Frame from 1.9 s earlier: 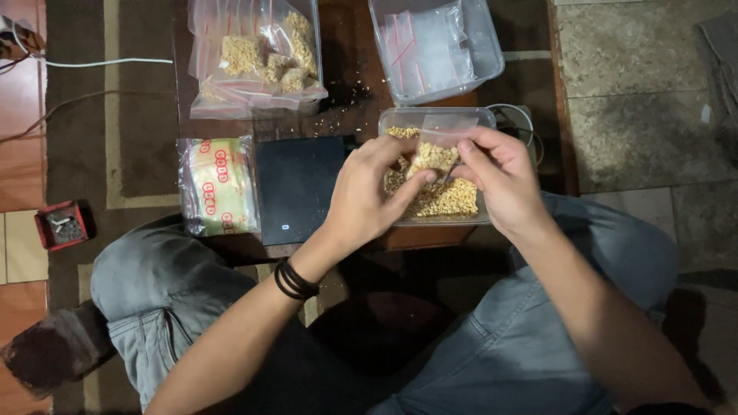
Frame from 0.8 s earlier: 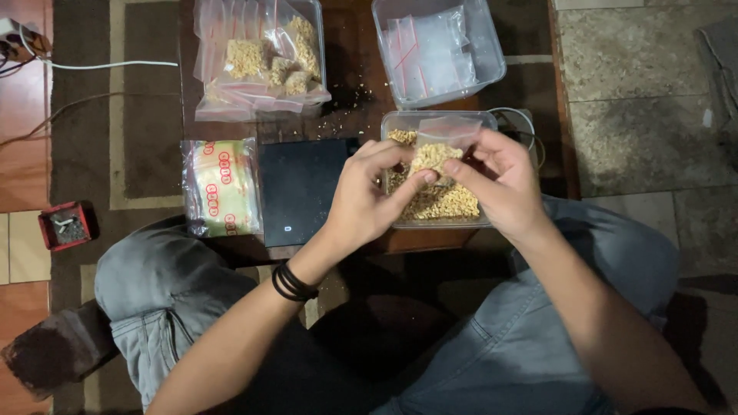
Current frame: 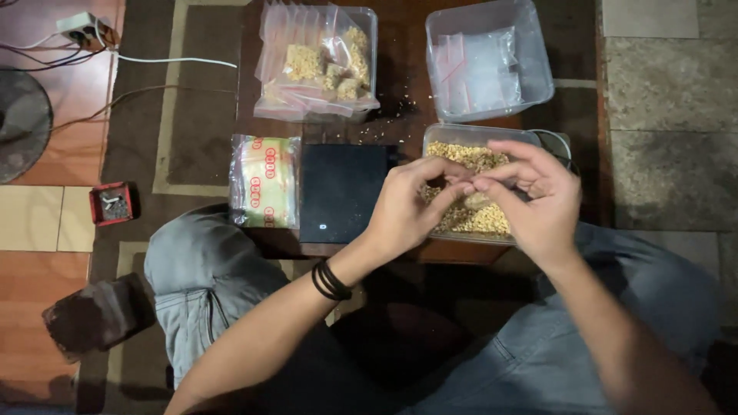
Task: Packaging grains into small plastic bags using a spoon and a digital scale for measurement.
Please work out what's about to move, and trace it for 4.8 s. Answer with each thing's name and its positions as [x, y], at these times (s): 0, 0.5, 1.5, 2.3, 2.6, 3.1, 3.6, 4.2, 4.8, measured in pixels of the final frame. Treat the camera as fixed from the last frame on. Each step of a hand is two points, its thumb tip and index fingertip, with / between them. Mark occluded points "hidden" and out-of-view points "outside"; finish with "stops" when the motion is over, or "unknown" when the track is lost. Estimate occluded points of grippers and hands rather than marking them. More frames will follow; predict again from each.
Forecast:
small zip bag of grains: [473, 190] [412, 115] [311, 57] [349, 45] [350, 35] [365, 45] [358, 46] [352, 49] [345, 52]
small blue plastic spoon: hidden [498, 194] [491, 194] [492, 192] [491, 199] [489, 202] [487, 205] [483, 188] [483, 189]
left hand: [472, 187]/[470, 179] [390, 100]/[390, 93] [290, 76]/[297, 38] [347, 56]/[334, 48] [353, 42]/[336, 26] [350, 27]/[349, 13] [343, 46]/[342, 47] [361, 33]/[361, 34] [462, 80]/[468, 72]
right hand: [476, 184]/[490, 144] [532, 163]/[540, 141] [494, 195]/[491, 175] [498, 205]/[489, 190] [494, 210]/[486, 196] [492, 212]/[484, 199] [489, 213]/[481, 202] [491, 203]/[482, 191] [488, 205]/[487, 194]

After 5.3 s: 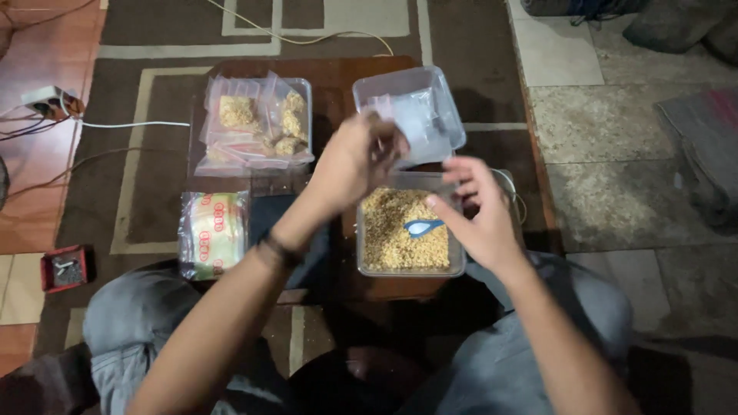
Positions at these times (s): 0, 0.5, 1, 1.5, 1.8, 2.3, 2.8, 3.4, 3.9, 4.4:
small clear zip bag: [383, 124] [404, 201] [384, 212] [391, 204] [380, 210] [373, 227] [369, 224] [386, 195] [382, 186] [389, 182]
left hand: [399, 154]/[397, 152] [377, 214]/[375, 209] [368, 218]/[368, 209] [367, 213]/[362, 205] [358, 218]/[354, 214] [352, 218]/[359, 214] [359, 211]/[371, 206] [360, 201]/[356, 199] [358, 207]/[349, 197] [357, 201]/[353, 193]
right hand: [427, 200]/[444, 162] [414, 200]/[411, 192] [391, 220]/[384, 218] [390, 217]/[397, 201] [378, 233]/[386, 192] [379, 226]/[378, 191] [378, 222]/[386, 219] [407, 183]/[413, 178] [412, 182]/[413, 180] [426, 170]/[420, 172]

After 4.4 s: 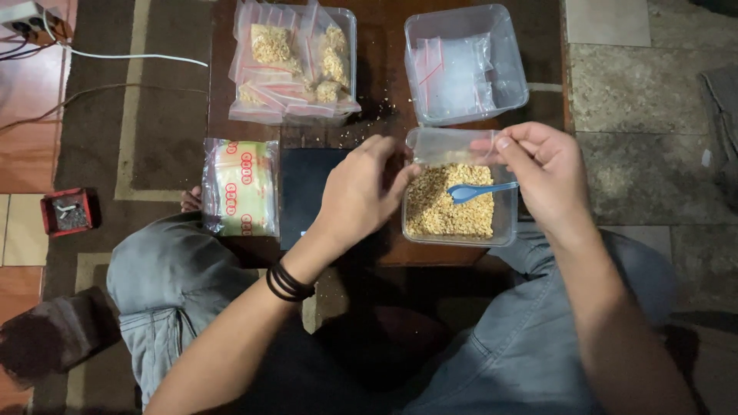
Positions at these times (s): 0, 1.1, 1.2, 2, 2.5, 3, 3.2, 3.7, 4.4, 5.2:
small clear zip bag: [452, 149] [438, 189] [433, 189] [423, 164] [419, 162] [415, 160] [420, 165] [422, 174] [433, 194] [440, 183]
small blue plastic spoon: [477, 190] [477, 190] [476, 190] [468, 188] [457, 183] [442, 181] [472, 173] [443, 200] [488, 183] [489, 178]
left hand: [413, 169]/[405, 158] [454, 208]/[447, 186] [453, 208]/[449, 185] [437, 186]/[428, 160] [432, 181]/[420, 155] [427, 177]/[416, 152] [431, 183]/[419, 157] [439, 192]/[419, 160] [442, 215]/[433, 174] [458, 201]/[441, 168]
right hand: [499, 139]/[489, 141] [462, 196]/[458, 198] [459, 198]/[455, 198] [488, 187]/[489, 185] [474, 198]/[474, 195] [453, 189]/[456, 190] [498, 171]/[496, 168] [458, 198]/[454, 194] [497, 178]/[497, 184] [507, 176]/[505, 170]

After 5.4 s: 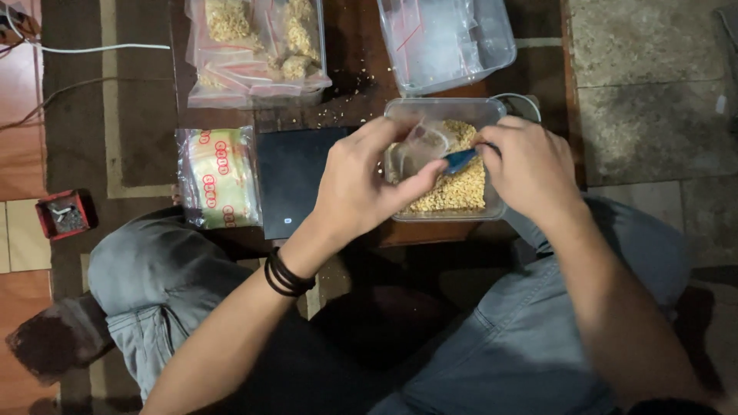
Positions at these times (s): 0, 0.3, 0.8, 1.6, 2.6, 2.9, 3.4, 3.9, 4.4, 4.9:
small clear zip bag: [415, 152] [414, 151] [415, 173] [423, 169] [398, 137] [401, 141] [401, 136] [403, 141] [412, 153] [415, 172]
small blue plastic spoon: [464, 159] [437, 188] [469, 160] [461, 145] [440, 172] [433, 190] [449, 172] [465, 154] [436, 183] [493, 146]
left hand: [439, 166]/[419, 128] [432, 169]/[413, 131] [435, 187]/[416, 156] [439, 187]/[423, 150] [414, 153]/[395, 119] [418, 156]/[400, 124] [417, 155]/[399, 118] [415, 158]/[404, 126] [427, 168]/[410, 138] [435, 186]/[419, 150]
right hand: [485, 148]/[481, 148] [446, 181]/[449, 181] [478, 157]/[479, 159] [487, 137]/[478, 135] [468, 161]/[464, 169] [455, 180]/[456, 189] [451, 150]/[437, 159] [489, 141]/[477, 136] [450, 174]/[439, 175] [511, 141]/[501, 138]

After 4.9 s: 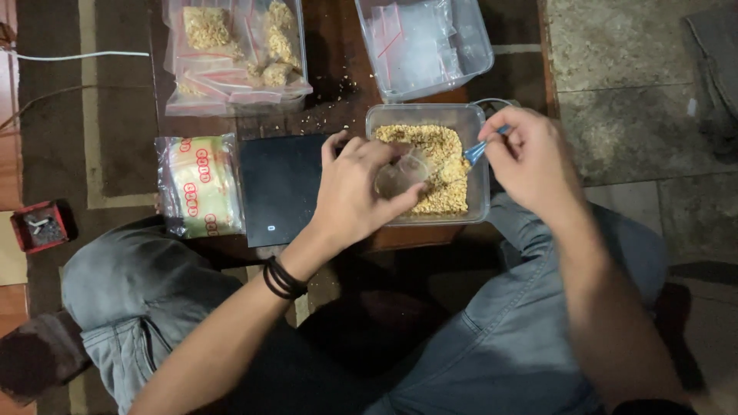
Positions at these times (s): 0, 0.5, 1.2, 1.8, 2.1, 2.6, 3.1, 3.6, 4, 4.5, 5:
small clear zip bag: [401, 176] [412, 179] [399, 170] [400, 168] [399, 168] [407, 177] [413, 179] [393, 161] [393, 156] [395, 174] [413, 174]
small blue plastic spoon: [476, 151] [448, 154] [443, 157] [448, 190] [438, 187] [474, 161] [432, 161] [436, 164] [417, 192] [466, 161] [441, 156]
left hand: [421, 190]/[405, 155] [424, 197]/[412, 162] [416, 179]/[402, 148] [415, 180]/[399, 151] [416, 182]/[400, 154] [417, 196]/[407, 160] [420, 197]/[412, 162] [409, 172]/[392, 146] [409, 171]/[389, 148] [416, 185]/[398, 159] [422, 194]/[411, 160]
right hand: [493, 146]/[484, 143] [462, 146]/[451, 142] [470, 148]/[457, 151] [461, 181]/[460, 185] [450, 180]/[445, 184] [492, 154]/[482, 155] [456, 156]/[444, 152] [462, 160]/[450, 160] [424, 186]/[431, 197] [488, 154]/[476, 150] [463, 152]/[448, 147]

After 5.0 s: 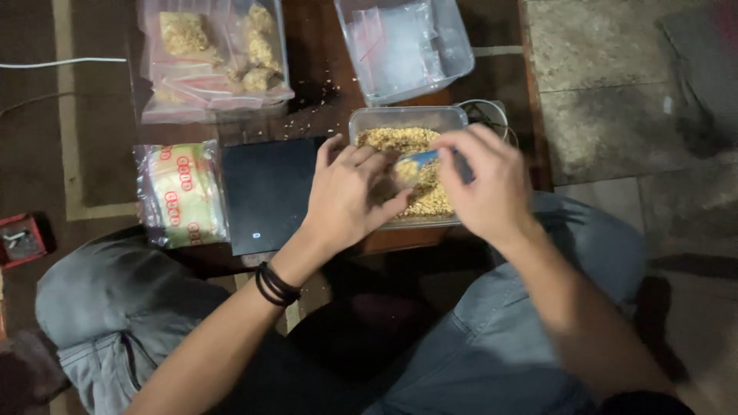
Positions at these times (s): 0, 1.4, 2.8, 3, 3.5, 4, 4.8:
small clear zip bag: [398, 176] [390, 177] [396, 159] [411, 156] [415, 154] stops
small blue plastic spoon: [424, 158] [457, 164] hidden hidden hidden hidden hidden
left hand: [407, 196]/[396, 162] [406, 191]/[394, 158] [410, 174]/[390, 152] [414, 192]/[393, 163] [413, 180]/[397, 170] [407, 183]/[392, 177] [403, 177]/[387, 143]
right hand: [446, 153]/[431, 148] [481, 154]/[470, 152] [403, 199]/[408, 151] [409, 182]/[427, 128] [415, 178]/[419, 148] [409, 190]/[418, 144] [417, 170]/[415, 151]

